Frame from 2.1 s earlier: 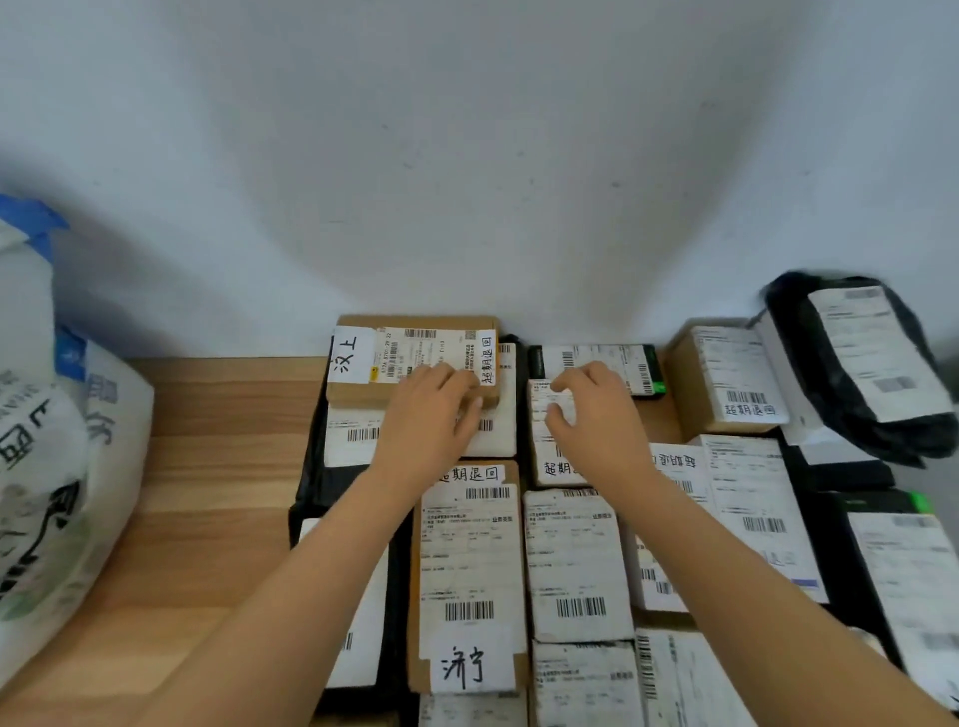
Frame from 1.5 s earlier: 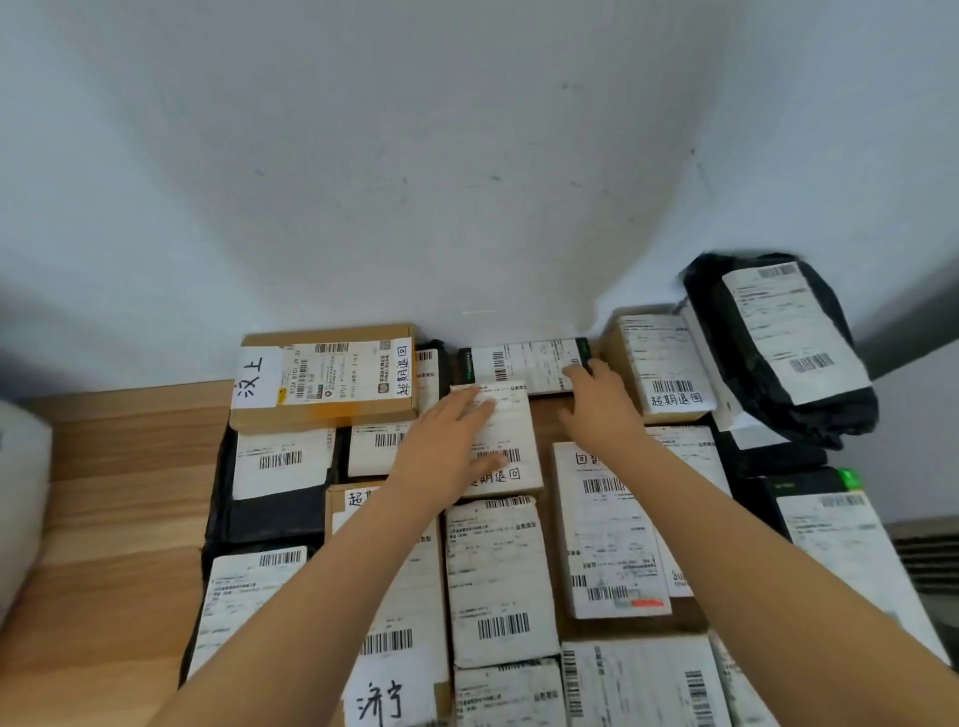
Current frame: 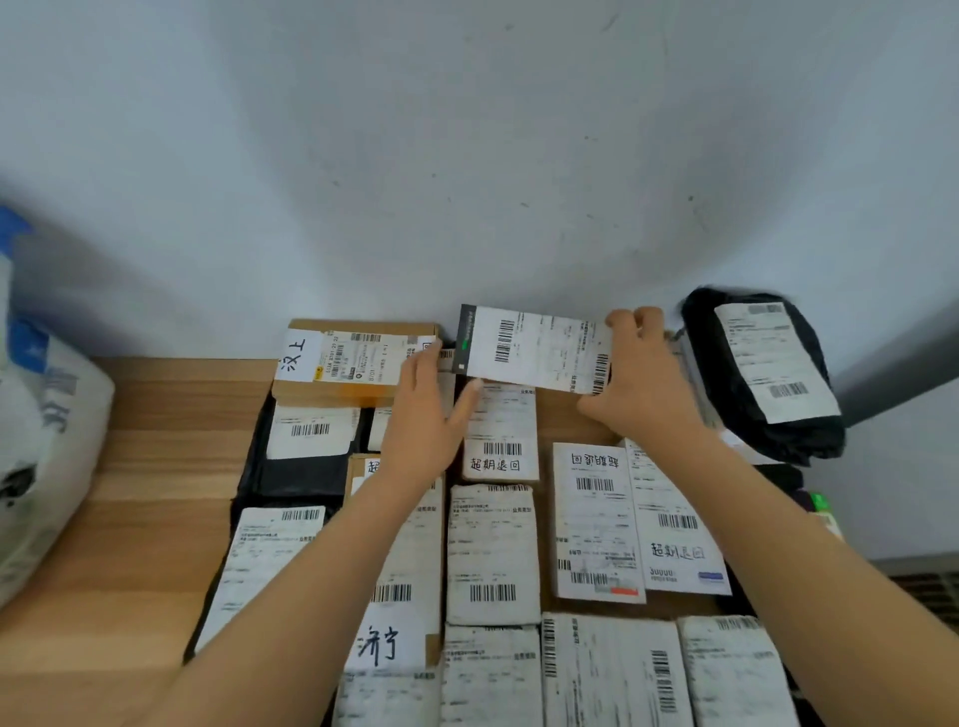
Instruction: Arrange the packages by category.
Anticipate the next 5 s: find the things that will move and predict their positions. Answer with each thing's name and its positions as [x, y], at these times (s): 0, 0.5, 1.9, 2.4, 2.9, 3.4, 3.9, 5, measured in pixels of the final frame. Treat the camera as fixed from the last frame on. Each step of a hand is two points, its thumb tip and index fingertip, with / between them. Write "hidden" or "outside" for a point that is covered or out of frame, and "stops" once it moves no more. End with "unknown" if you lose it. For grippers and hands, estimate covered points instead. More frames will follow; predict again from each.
flat black and green box with white label: [536, 349] [364, 364] stops
small cardboard box with handwritten white label: [501, 430] [501, 430] [514, 408] [508, 375] [493, 377] stops
small cardboard box with handwritten white label: [653, 383] [653, 383] [660, 384] [608, 381] [563, 374] stops
small yellow-taped box with white label: [493, 555] [493, 555] [493, 555] [493, 555] [493, 555] [494, 552] [499, 486] [565, 436]
left hand: [480, 377]/[440, 337] [322, 375]/[303, 349] [536, 461]/[534, 402] [521, 413]/[530, 369] [506, 419]/[517, 389] [473, 555]/[457, 519] [481, 500]/[458, 447] [545, 456]/[517, 402]
right hand: [580, 396]/[609, 325] [422, 403]/[427, 344] [643, 439]/[645, 384] [601, 424]/[619, 371] [577, 426]/[573, 371] [522, 548]/[535, 552] [521, 483]/[525, 491] [611, 454]/[616, 416]

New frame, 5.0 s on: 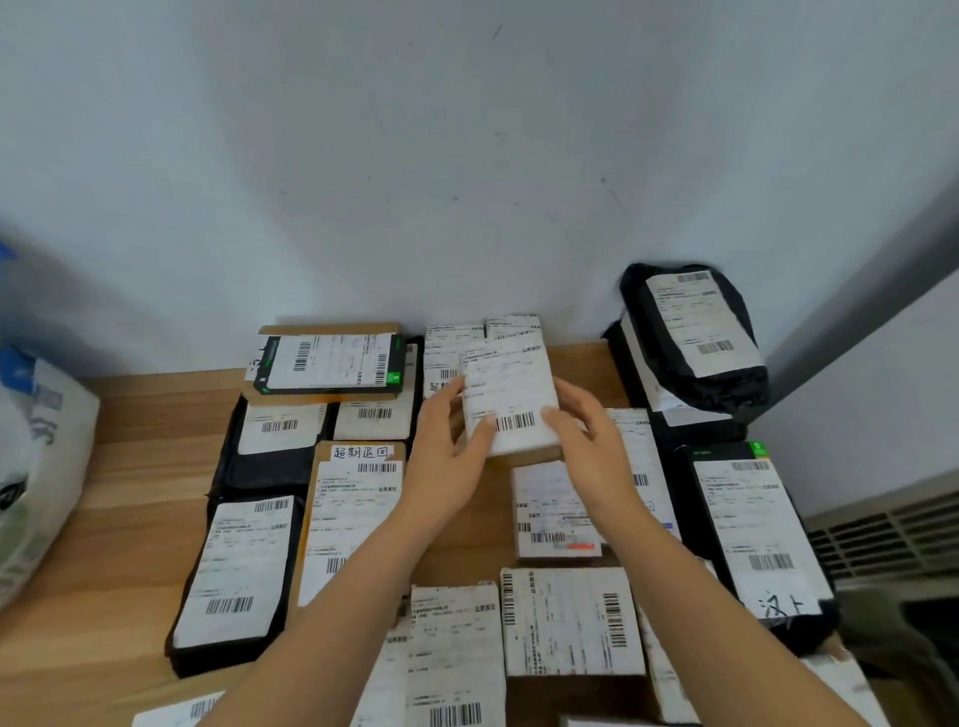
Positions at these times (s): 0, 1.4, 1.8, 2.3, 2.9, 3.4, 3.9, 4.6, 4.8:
small yellow-taped box with white label: [509, 400] [580, 358] stops
flat white box with red mark: [553, 507] [557, 484] [529, 484] [455, 475] stops
flat white box with blue mark: [641, 469] [628, 469] [604, 471] [528, 468] stops
small white box with barcode label: [571, 621] [571, 621] [571, 621] [571, 621] [571, 621] [580, 599] [571, 603] [564, 617] [564, 617]
left hand: [490, 418]/[463, 373] [532, 476]/[531, 438] [516, 521]/[503, 455] [487, 536]/[470, 463] [584, 634]/[570, 528] [568, 675]/[548, 543] [636, 695]/[637, 629] outside/[638, 717] outside/[632, 726]
right hand: [548, 410]/[552, 377] [579, 468]/[587, 434] [564, 507]/[582, 455] [512, 527]/[505, 469] [602, 616]/[597, 529] [655, 673]/[632, 538] [690, 692]/[655, 591] outside outside

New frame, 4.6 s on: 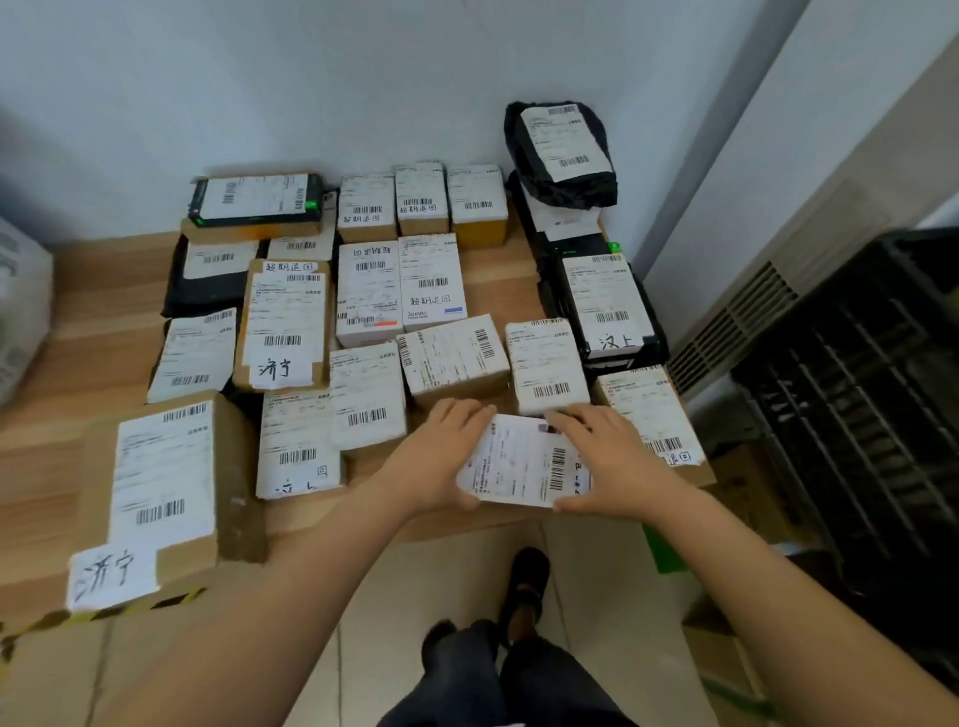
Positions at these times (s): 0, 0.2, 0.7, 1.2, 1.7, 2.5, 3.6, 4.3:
flat white box with hang tab and handwritten label: [524, 460] [504, 441] [497, 330] [506, 271] [492, 276] stops
slim black box with white label: hidden hidden [527, 468] [527, 468] [527, 468] [515, 456] [475, 372] [366, 274]
left hand: [487, 496]/[492, 397] [467, 488]/[475, 380] [428, 345]/[436, 299] [423, 304]/[424, 277] [423, 318]/[431, 293] [468, 430]/[462, 427] [412, 429]/[400, 394] [296, 322]/[289, 294]
right hand: [546, 503]/[544, 402] [536, 501]/[531, 389] [508, 381]/[539, 312] [481, 270]/[547, 248] [467, 291]/[520, 278] [534, 414]/[530, 404] [510, 436]/[534, 366] [327, 301]/[401, 280]

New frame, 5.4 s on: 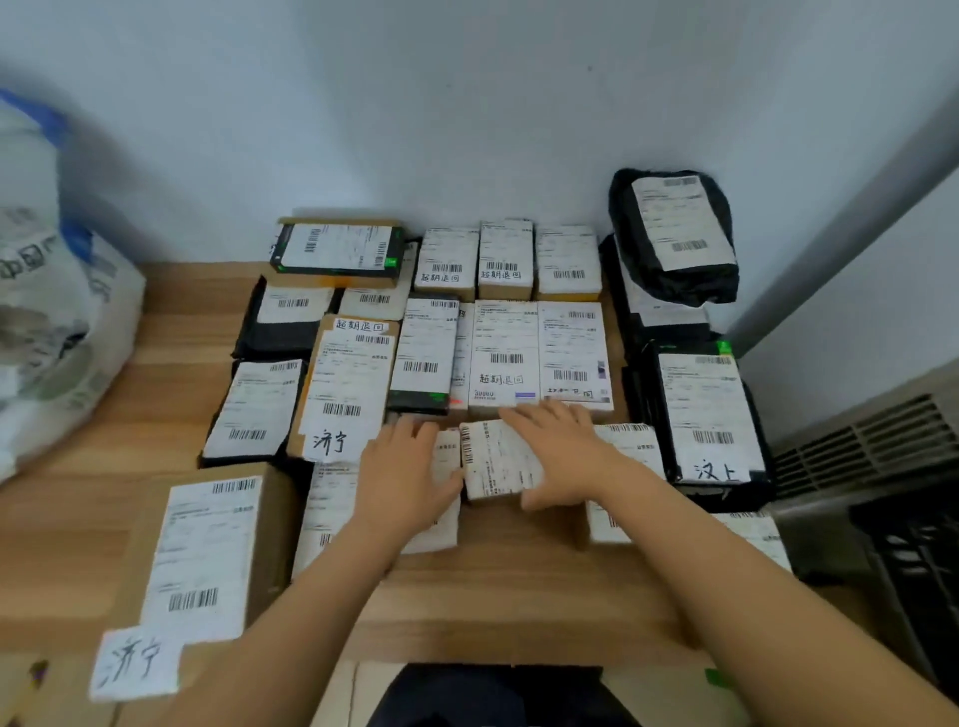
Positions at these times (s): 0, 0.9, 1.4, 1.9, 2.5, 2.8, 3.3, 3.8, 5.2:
small white box with barcode label: [512, 457] [509, 476] [500, 486] [504, 478] stops
small white-labelled cardboard box: [626, 480] [626, 480] [632, 499] [582, 471] stops
brown cardboard box with handwritten white label: [754, 541] [754, 541] [754, 541] [754, 541] [742, 578] [718, 561] [652, 545] [438, 614] [440, 586]
left hand: [460, 472]/[433, 436] [459, 526]/[420, 457] [480, 509]/[464, 446] [516, 537]/[520, 461] [592, 515]/[593, 490] [624, 536]/[620, 510] [538, 578]/[528, 542] [390, 661]/[377, 597] [605, 446]/[605, 429]
right hand: [519, 499]/[503, 401] [479, 480]/[533, 423] [574, 497]/[603, 462] [556, 503]/[595, 453] [673, 547]/[723, 503] [702, 619]/[775, 528] [662, 638]/[694, 492] [442, 720]/[411, 584] [668, 453]/[736, 390]

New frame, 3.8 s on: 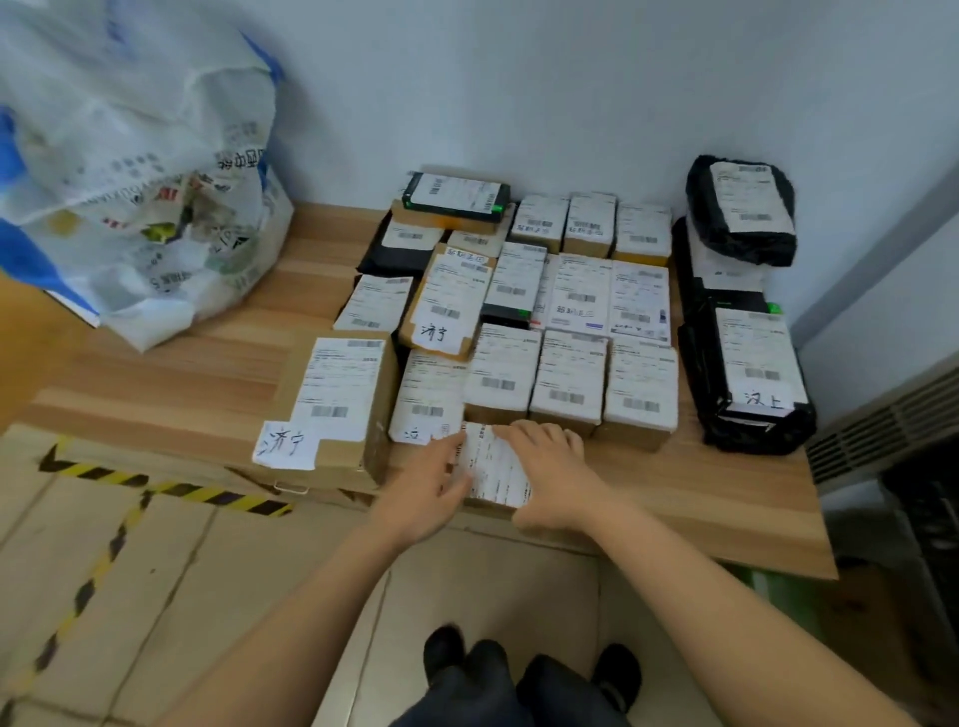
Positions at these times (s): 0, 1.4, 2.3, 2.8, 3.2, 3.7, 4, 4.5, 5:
brown cardboard box with handwritten white label: [506, 465] [514, 446] stops
black and green box with handwritten label: [758, 360] [748, 348] [580, 283] [570, 283] stops
black plastic mailer with white label: [743, 208] [743, 208] [743, 208] [743, 208] [743, 208] [748, 202] [760, 257] [705, 460] [638, 495]
left hand: [475, 467]/[465, 433] [661, 363]/[663, 348] [515, 309]/[515, 286] [547, 284]/[551, 268] [626, 257]/[630, 242] [632, 281]/[633, 268] [634, 317]/[637, 301] [657, 483]/[676, 387] [606, 529]/[632, 476]
right hand: [508, 519]/[495, 422] [715, 379]/[782, 340] [542, 293]/[600, 267] [618, 295]/[630, 284] [720, 215]/[759, 203] [712, 221]/[771, 191] [731, 277]/[798, 234] [718, 519]/[744, 422] [685, 540]/[669, 460]

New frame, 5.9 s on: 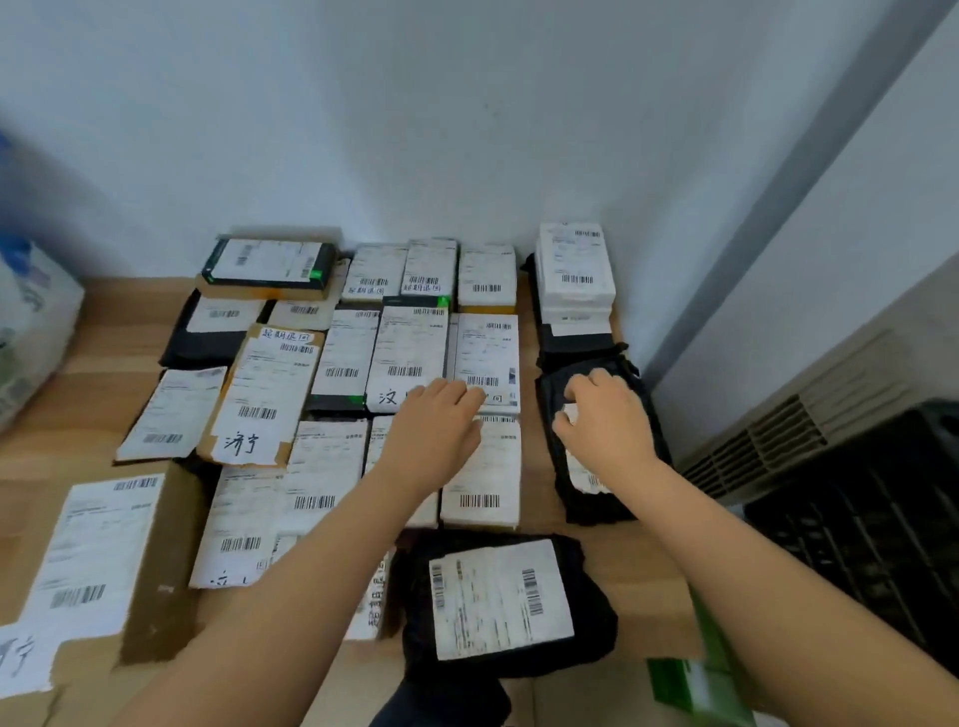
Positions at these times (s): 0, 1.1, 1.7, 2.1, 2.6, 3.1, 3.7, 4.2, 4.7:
flat white box with shipping label: [575, 261] [553, 303] [499, 345] [482, 350] stops
flat white box with hang tab: [577, 301] [577, 301] [577, 301] [577, 301] [577, 301] [562, 284] [600, 387] [637, 563] [629, 570]
left hand: [469, 433]/[471, 411] [451, 372]/[452, 356] [424, 389]/[419, 362] [433, 377]/[433, 356] [475, 339]/[470, 321] [487, 357]/[482, 337] [497, 461]/[497, 432] [518, 654]/[516, 583] [469, 627]/[504, 572]
right hand: [562, 407]/[571, 398] [529, 347]/[586, 299] [456, 365]/[522, 344] [492, 365]/[511, 351] [555, 305]/[589, 279] [540, 309]/[586, 273] [586, 458]/[640, 392] [619, 672]/[686, 599] [685, 666]/[688, 561]

